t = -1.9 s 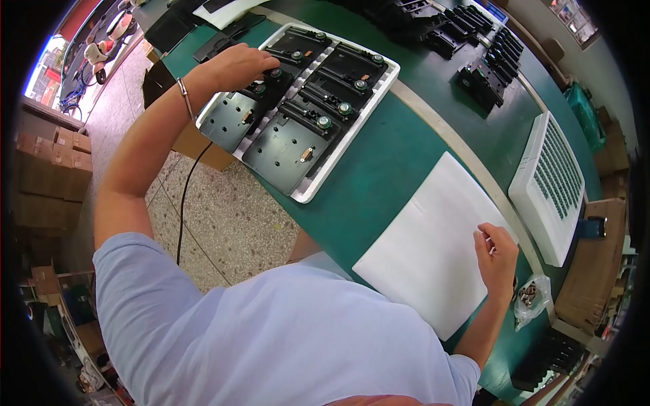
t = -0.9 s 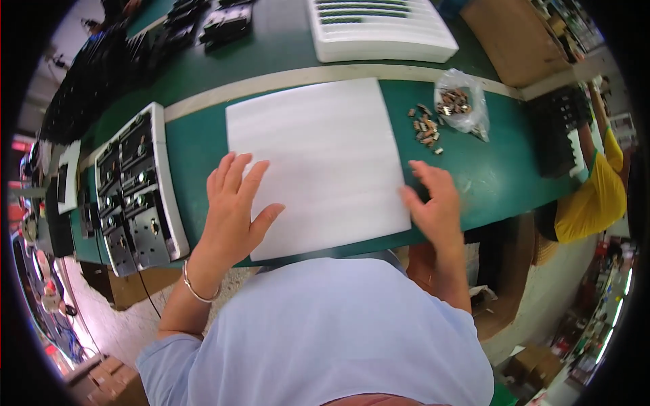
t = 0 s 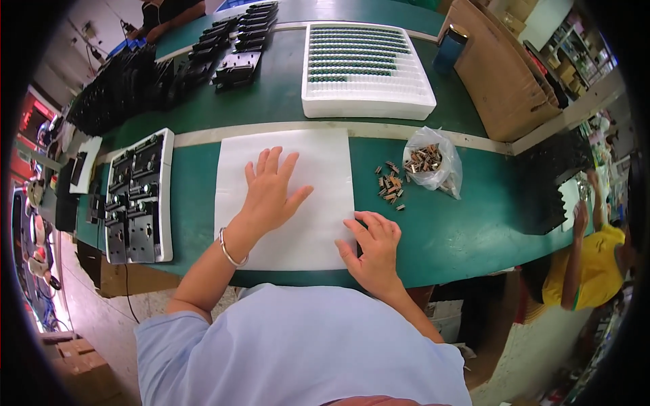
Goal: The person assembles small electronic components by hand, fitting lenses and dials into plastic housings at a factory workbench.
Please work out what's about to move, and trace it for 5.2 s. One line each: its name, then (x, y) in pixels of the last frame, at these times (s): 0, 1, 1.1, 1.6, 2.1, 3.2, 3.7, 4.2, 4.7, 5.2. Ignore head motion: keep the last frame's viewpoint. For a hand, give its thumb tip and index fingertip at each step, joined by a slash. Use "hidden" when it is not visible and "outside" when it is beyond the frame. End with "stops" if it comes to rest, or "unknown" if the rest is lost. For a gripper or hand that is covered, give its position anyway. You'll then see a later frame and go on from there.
white foam sheet: (286, 200) (303, 190) (302, 192) (304, 193) (290, 191) (271, 189) (277, 195) (273, 191) stops
left hand: (305, 189)/(293, 156) (329, 195)/(321, 165) (330, 195)/(323, 165) (333, 192)/(324, 168) (331, 171)/(322, 142) (308, 174)/(311, 145) (256, 171)/(261, 162) (231, 182)/(233, 155) (226, 185)/(223, 166) (153, 75)/(137, 59)
right hand: (341, 243)/(348, 223) (274, 102)/(275, 91) (251, 101)/(253, 90) (206, 129)/(211, 123) (186, 71)/(197, 75) (180, 68)/(191, 72) (201, 56)/(209, 51) (301, 238)/(287, 215) (316, 234)/(303, 210) (317, 232)/(305, 208)

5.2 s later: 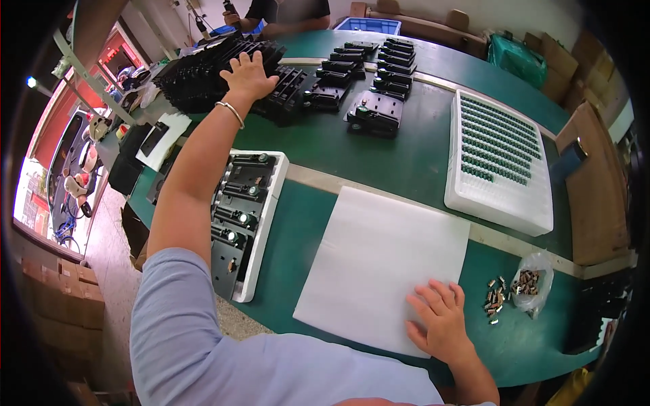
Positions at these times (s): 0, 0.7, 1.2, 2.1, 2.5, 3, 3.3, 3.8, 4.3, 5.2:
stack of black plastic housings: (260, 56) (260, 58) (260, 55) (257, 56) (254, 55) (251, 57) (240, 56) (260, 68) (362, 173) (340, 163)
left hand: (270, 79)/(255, 52) (257, 67)/(250, 49) (251, 64)/(250, 49) (243, 65)/(242, 38) (246, 70)/(235, 37) (247, 73)/(234, 39) (239, 63)/(222, 37) (249, 77)/(234, 38) (329, 180)/(361, 157) (309, 171)/(336, 147)

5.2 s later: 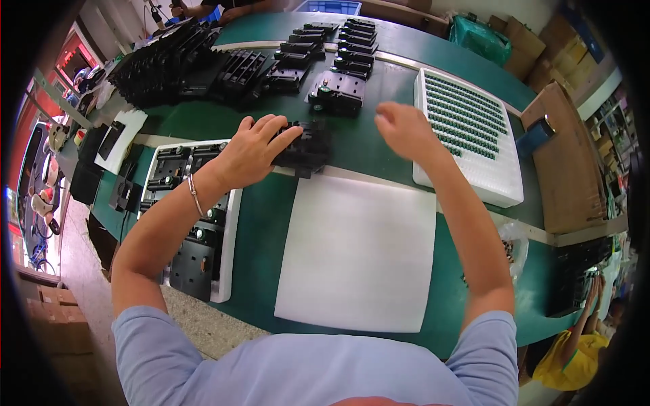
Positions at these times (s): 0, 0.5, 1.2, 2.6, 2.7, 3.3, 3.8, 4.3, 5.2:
stack of black plastic housings: (302, 145) (294, 141) (292, 133) (285, 149) stops
black plastic housing plate: hidden hidden hidden hidden hidden hidden (287, 111) (276, 97) (400, 277)
left hand: (269, 157)/(297, 130) (264, 160)/(292, 126) (268, 147)/(293, 120) (133, 203)/(137, 198) (136, 206)/(138, 201) (193, 144)/(193, 134) (258, 121)/(278, 98) (256, 101)/(260, 92) (402, 240)/(415, 222)
right hand: (377, 121)/(377, 114) (365, 118)/(371, 110) (366, 144)/(371, 136) (271, 238)/(278, 224) (269, 231)/(279, 220) (343, 228)/(342, 224) (428, 278)/(420, 264) (437, 283)/(430, 269) (442, 268)/(427, 259)

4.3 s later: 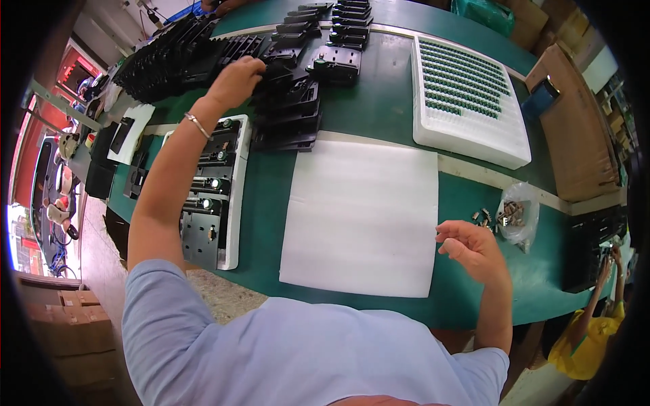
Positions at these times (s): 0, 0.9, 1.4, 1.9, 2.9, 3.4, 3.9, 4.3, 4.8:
black plastic housing plate: (276, 71) (407, 238) (396, 219) (392, 226) stops
small copper-colored component: hidden (488, 252) (488, 252) (488, 252) (476, 249) (474, 254) (458, 245) (445, 243) (442, 245)
left hand: (258, 77)/(261, 69) (404, 196)/(416, 177) (383, 200)/(381, 179) (391, 201)/(402, 184) stops
right hand: (444, 244)/(437, 230) (449, 229)/(434, 219) (444, 184)/(433, 181) (489, 256)/(494, 248) (476, 257)/(483, 249) (478, 262)/(482, 252) (470, 257)/(474, 244) (462, 249)/(463, 237) (464, 252)/(463, 238)

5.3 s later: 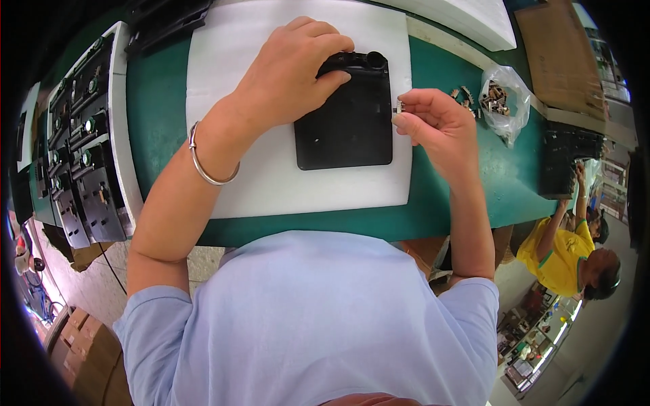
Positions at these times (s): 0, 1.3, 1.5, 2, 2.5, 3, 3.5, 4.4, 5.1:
small copper-colored component: (399, 108) (382, 107) (380, 105) (382, 103) (385, 103) (387, 103) (387, 108) stops
right hand: (396, 117)/(399, 101) (385, 117)/(387, 101) (382, 116)/(384, 99) (386, 113)/(388, 97) (395, 111)/(394, 94) (392, 111)/(391, 97) (395, 115)/(391, 98) (387, 120)/(389, 96) outside

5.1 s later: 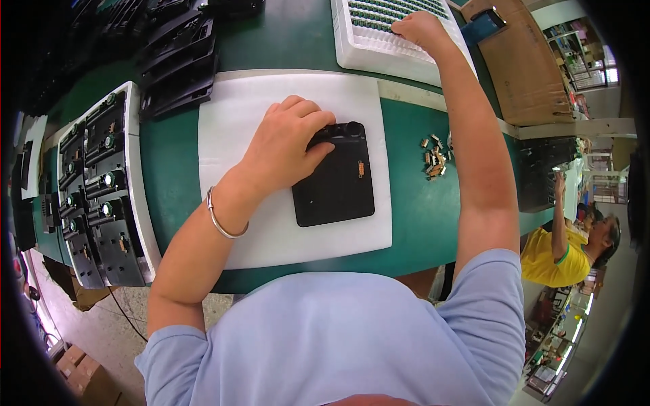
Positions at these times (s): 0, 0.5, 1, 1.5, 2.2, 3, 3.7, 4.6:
small round green dial: (393, 29) (371, 107) (362, 115) (359, 98) (362, 109) (362, 112) (361, 113) (352, 129)
right hand: (395, 28)/(402, 31) (378, 100)/(379, 113) (393, 111)/(390, 110) (364, 106)/(357, 96) (373, 117)/(370, 109) (374, 107)/(369, 102) (366, 121)/(365, 108) (358, 135)/(358, 123)

